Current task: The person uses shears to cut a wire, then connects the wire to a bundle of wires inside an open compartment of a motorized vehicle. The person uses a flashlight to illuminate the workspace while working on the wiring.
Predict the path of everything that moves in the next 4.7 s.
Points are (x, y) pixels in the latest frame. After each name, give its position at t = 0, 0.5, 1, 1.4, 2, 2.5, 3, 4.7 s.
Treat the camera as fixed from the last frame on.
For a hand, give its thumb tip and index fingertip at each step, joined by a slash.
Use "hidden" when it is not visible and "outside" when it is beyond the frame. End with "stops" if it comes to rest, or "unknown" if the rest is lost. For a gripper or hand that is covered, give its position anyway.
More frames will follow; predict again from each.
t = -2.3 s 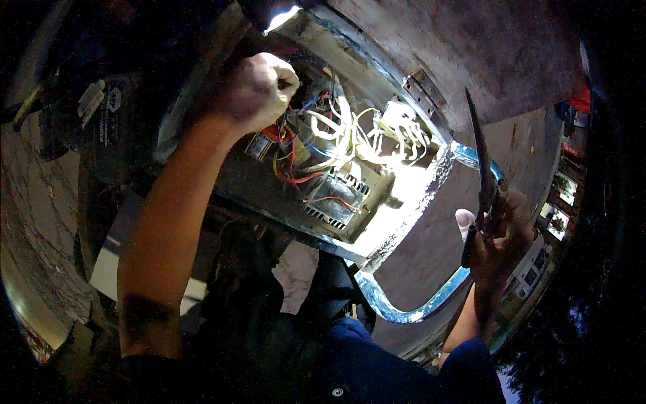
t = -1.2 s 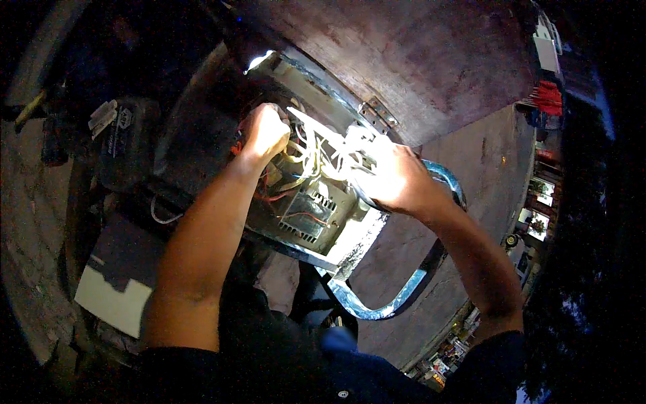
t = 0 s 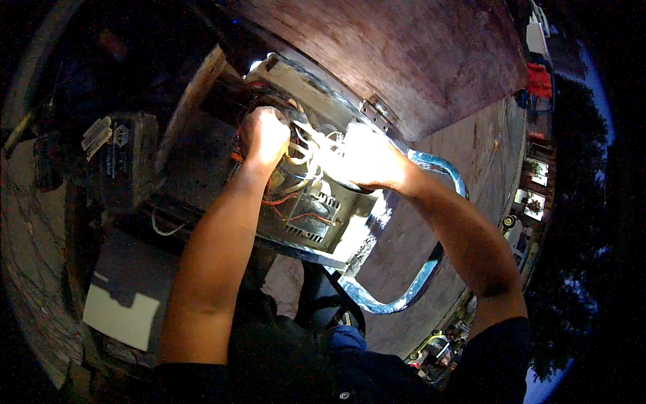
large black-handled shears: (327, 143) (326, 142) (322, 140) (321, 141) (315, 137) (314, 136) (313, 138) (312, 146)
right hand: (325, 163)/(342, 159) (325, 155)/(342, 158) (323, 157)/(335, 155) (322, 157)/(336, 156) (309, 157)/(325, 160) (311, 163)/(322, 162) (316, 153)/(330, 157) (299, 163)/(302, 158)

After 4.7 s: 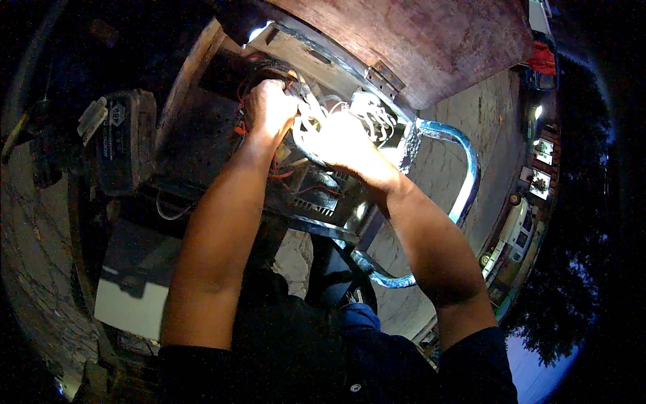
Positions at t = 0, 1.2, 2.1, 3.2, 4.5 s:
right hand: (304, 134)/(307, 129) (301, 120)/(304, 131) (305, 126)/(302, 131) (306, 120)/(312, 136) (326, 137)/(329, 136)

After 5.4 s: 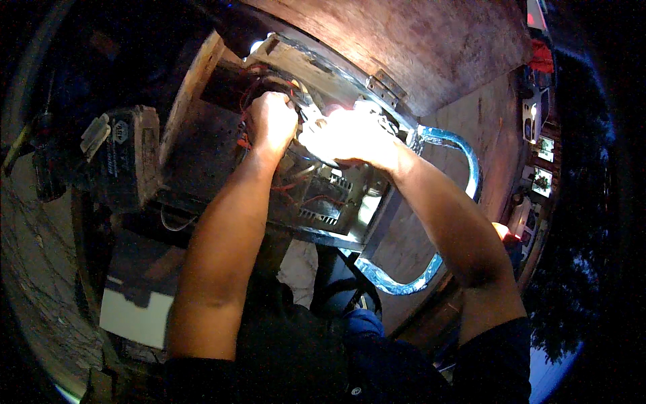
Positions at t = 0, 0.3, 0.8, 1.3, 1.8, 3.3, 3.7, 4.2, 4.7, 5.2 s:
large black-handled shears: (315, 119) (314, 117) (314, 119) (313, 119) (312, 120) (317, 125) (317, 121) (428, 159) (469, 152) (446, 128)
left hand: (289, 105)/(287, 105) (287, 104)/(286, 104) (288, 103)/(283, 103) (291, 107)/(285, 107) (290, 105)/(288, 109) (302, 108)/(291, 109) (291, 104)/(289, 104) stops
right hand: (310, 135)/(325, 138) (313, 137)/(322, 136) (314, 144)/(317, 138) (305, 133)/(321, 133) (312, 133)/(314, 142) (307, 116)/(304, 133) (304, 116)/(307, 137) (457, 197)/(453, 171) (496, 183)/(498, 171) (455, 131)/(465, 142)

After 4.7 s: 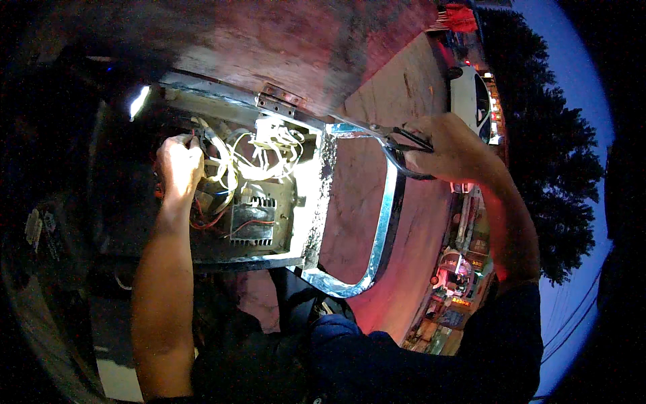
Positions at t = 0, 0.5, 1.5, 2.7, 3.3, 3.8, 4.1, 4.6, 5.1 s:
large black-handled shears: (382, 136) (347, 119) (312, 141) stops
left hand: (194, 139)/(191, 138) (192, 139)/(190, 138) (190, 144)/(185, 141) (203, 145)/(200, 140) (208, 146)/(205, 140) (201, 143)/(200, 143) (202, 145)/(201, 147) (204, 144)/(200, 147) (195, 143)/(196, 144)
right hand: (420, 158)/(421, 145) (358, 120)/(374, 128) (321, 188)/(328, 159) (207, 146)/(209, 140) (212, 146)/(214, 137) (205, 142)/(211, 134) (207, 141)/(212, 131) (203, 141)/(211, 131) (206, 140)/(216, 134)

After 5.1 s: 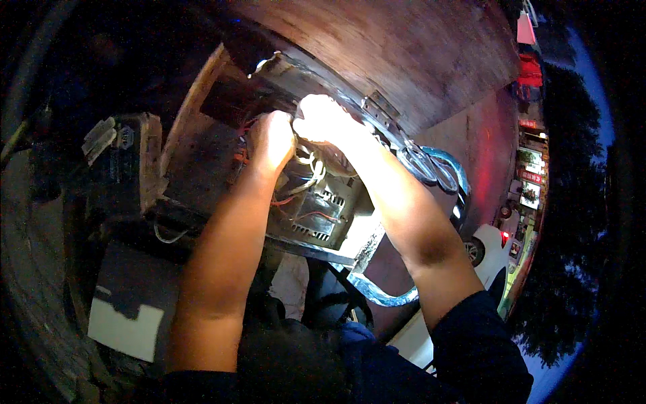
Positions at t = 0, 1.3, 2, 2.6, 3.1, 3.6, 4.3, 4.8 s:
thin red wire: (314, 213) (314, 213) (314, 213) (314, 213) (305, 214) (301, 210) (293, 126) (298, 126)
dark bundle of wires: (294, 119) (273, 104) (296, 124) (288, 116) stops
left hand: (287, 124)/(286, 125) (293, 121)/(291, 122) (292, 127)/(291, 123) (285, 119)/(280, 116) (289, 122)/(283, 123) (287, 122)/(280, 122) (285, 126)/(280, 125) (286, 128)/(276, 116)
right hand: (301, 123)/(309, 122) (299, 132)/(292, 119) (489, 259)/(483, 254) (457, 271)/(459, 266) (318, 216)/(317, 206) (314, 215)/(316, 205) (299, 137)/(304, 134) (315, 132)/(319, 131)

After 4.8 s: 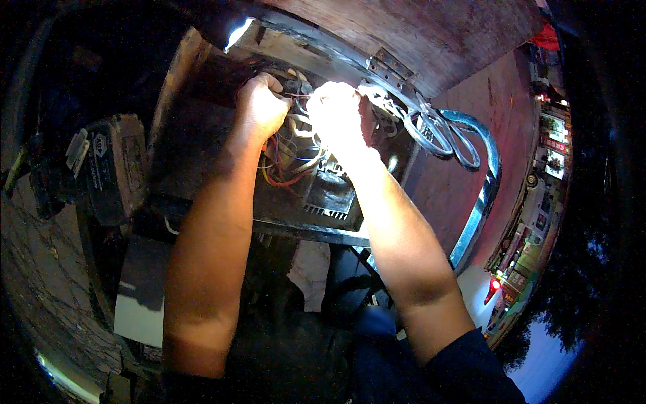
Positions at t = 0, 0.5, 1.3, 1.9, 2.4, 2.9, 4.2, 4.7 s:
left hand: (288, 101)/(276, 90) (285, 99)/(280, 88) (290, 101)/(286, 93) (290, 101)/(287, 95) (285, 100)/(281, 97) (276, 99)/(273, 96) (267, 88)/(269, 82) (275, 96)/(280, 90)
right hand: (319, 101)/(324, 100) (315, 104)/(320, 102) (313, 104)/(318, 105) (312, 104)/(317, 104) (310, 104)/(311, 106) (295, 101)/(298, 96) (288, 98)/(288, 93) (291, 99)/(291, 87)

